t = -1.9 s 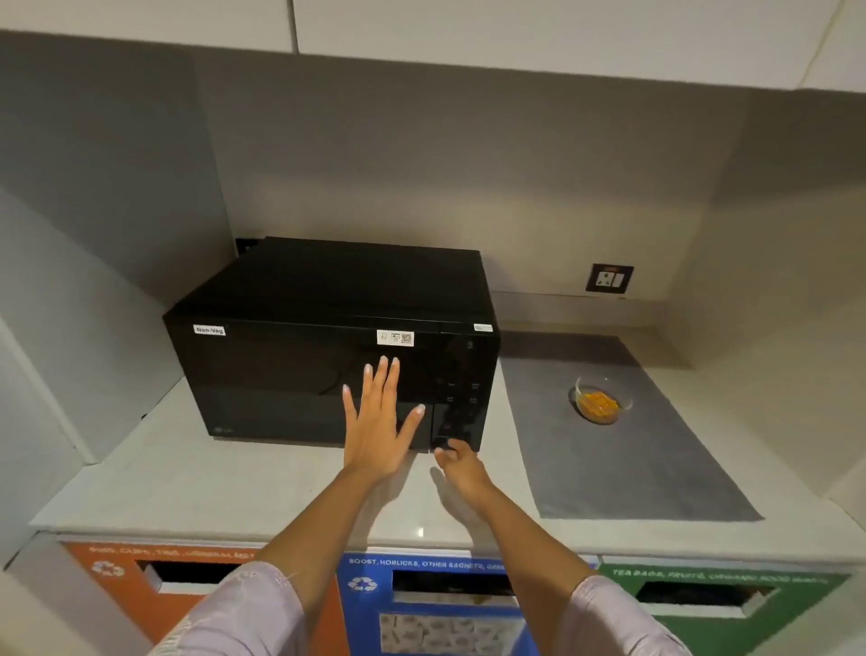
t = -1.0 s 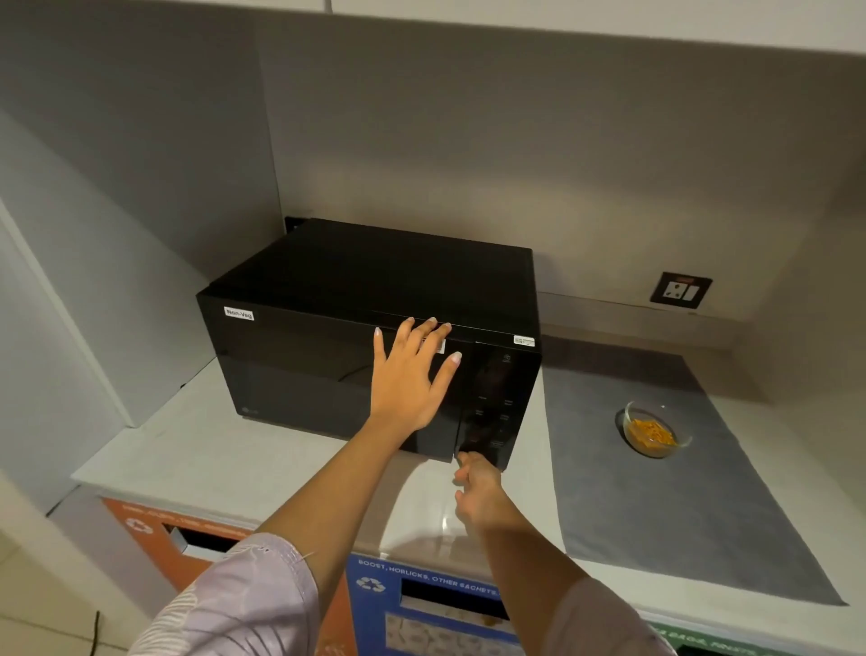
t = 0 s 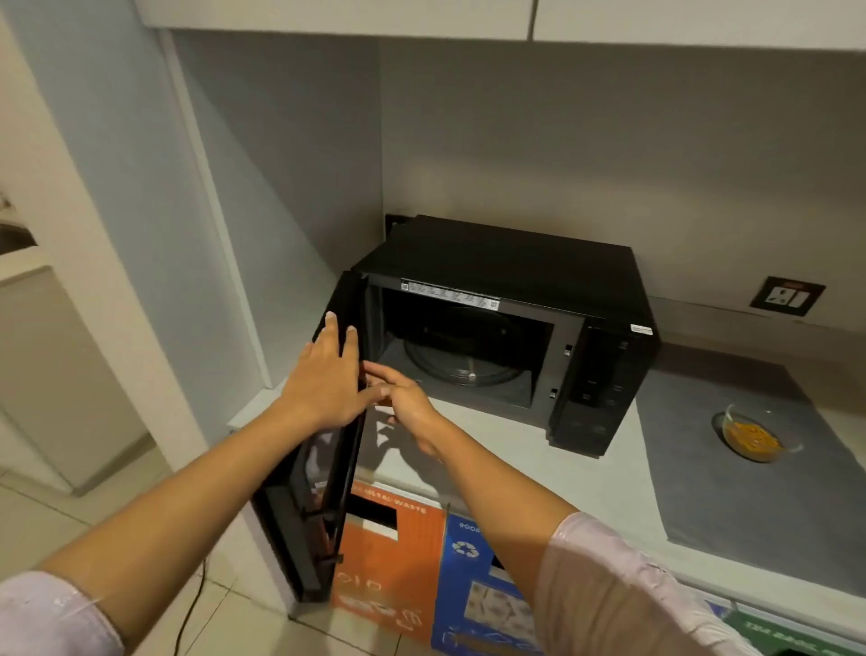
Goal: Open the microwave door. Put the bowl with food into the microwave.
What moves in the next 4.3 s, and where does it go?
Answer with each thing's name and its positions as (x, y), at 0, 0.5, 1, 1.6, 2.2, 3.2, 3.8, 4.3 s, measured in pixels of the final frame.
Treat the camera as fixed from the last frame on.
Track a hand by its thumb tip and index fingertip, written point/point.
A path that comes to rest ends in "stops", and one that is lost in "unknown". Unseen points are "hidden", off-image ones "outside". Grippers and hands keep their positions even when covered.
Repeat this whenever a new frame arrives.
black microwave door: (318, 453) (271, 441) (273, 436) (253, 406) stops
glass bowl of orange food: (754, 437) (754, 437) (754, 437) (754, 437) (754, 437) (762, 434) (758, 432) (735, 468)
left hand: (387, 383)/(348, 324) (313, 370)/(308, 311) (311, 364)/(314, 322) (469, 394)/(465, 368) (698, 415)/(691, 395) (753, 420)/(723, 406) (758, 440)/(735, 424) (724, 460)/(716, 449)
right hand: (377, 395)/(362, 368) (308, 380)/(295, 367) (300, 370)/(292, 365) (477, 387)/(476, 370) (709, 407)/(690, 398) (785, 444)/(798, 436) (782, 445)/(783, 443) (753, 452)/(743, 452)

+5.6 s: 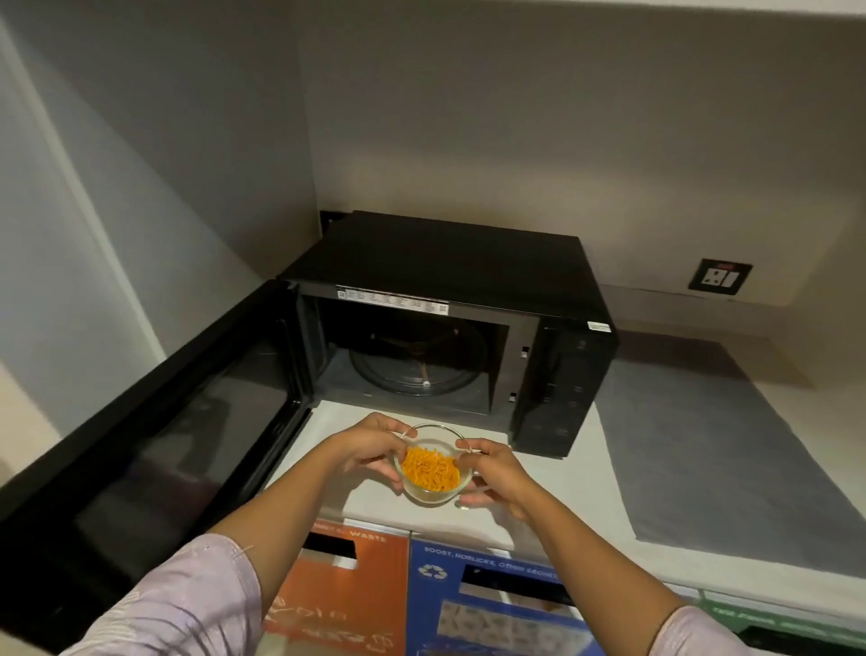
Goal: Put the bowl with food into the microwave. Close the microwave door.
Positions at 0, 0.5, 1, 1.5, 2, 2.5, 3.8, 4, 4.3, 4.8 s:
black microwave door: (162, 460) (162, 460) (162, 460) (162, 460) (162, 460) (162, 460) (208, 473) (250, 468) (341, 429) (398, 393)
glass bowl of orange food: (433, 467) (415, 409) (413, 356) (420, 340) (420, 340) (418, 335) (418, 335) (418, 335) (418, 335) hidden
left hand: (401, 464)/(415, 443) (387, 405)/(396, 389) (388, 345)/(388, 350) (401, 332)/(397, 330) (401, 329)/(394, 333) (399, 353)/(383, 340) (252, 362)/(207, 321) (279, 356)/(251, 321) (330, 367)/(293, 317) (433, 324)/(398, 275)
right hand: (457, 462)/(454, 448) (441, 399)/(439, 392) (432, 334)/(426, 343) (441, 317)/(431, 318) (439, 316)/(430, 322) (413, 345)/(411, 331) (244, 330)/(233, 322) (264, 326)/(252, 326) (320, 339)/(302, 316) (414, 310)/(403, 279)

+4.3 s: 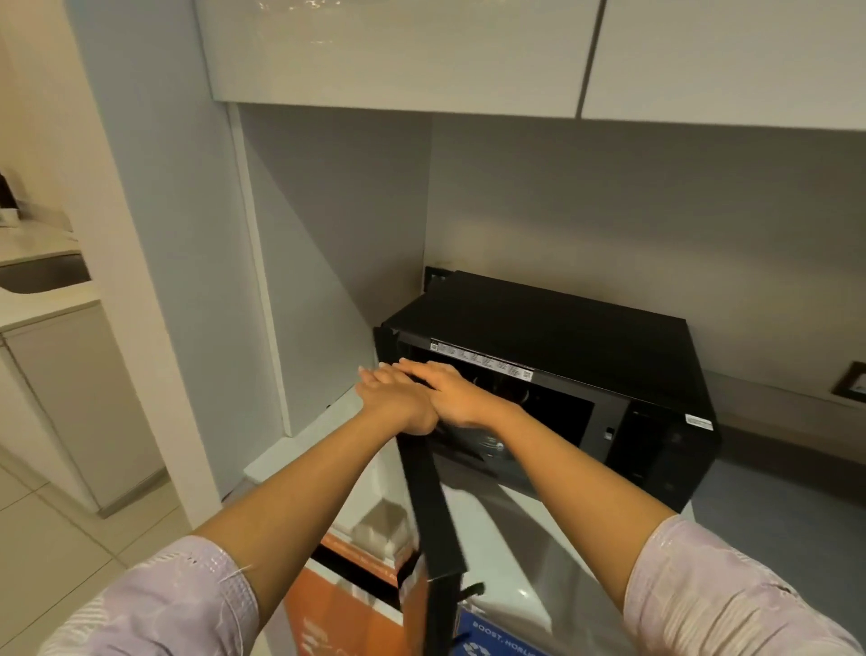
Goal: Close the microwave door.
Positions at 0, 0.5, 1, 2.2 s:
black microwave door: (413, 473) (473, 449) (484, 422) (479, 426)
left hand: (415, 413)/(391, 361) (517, 388)/(489, 337) (534, 390)/(526, 340) (571, 410)/(560, 355)
right hand: (411, 385)/(399, 362) (500, 372)/(494, 341) (519, 370)/(532, 346) (561, 397)/(569, 369)

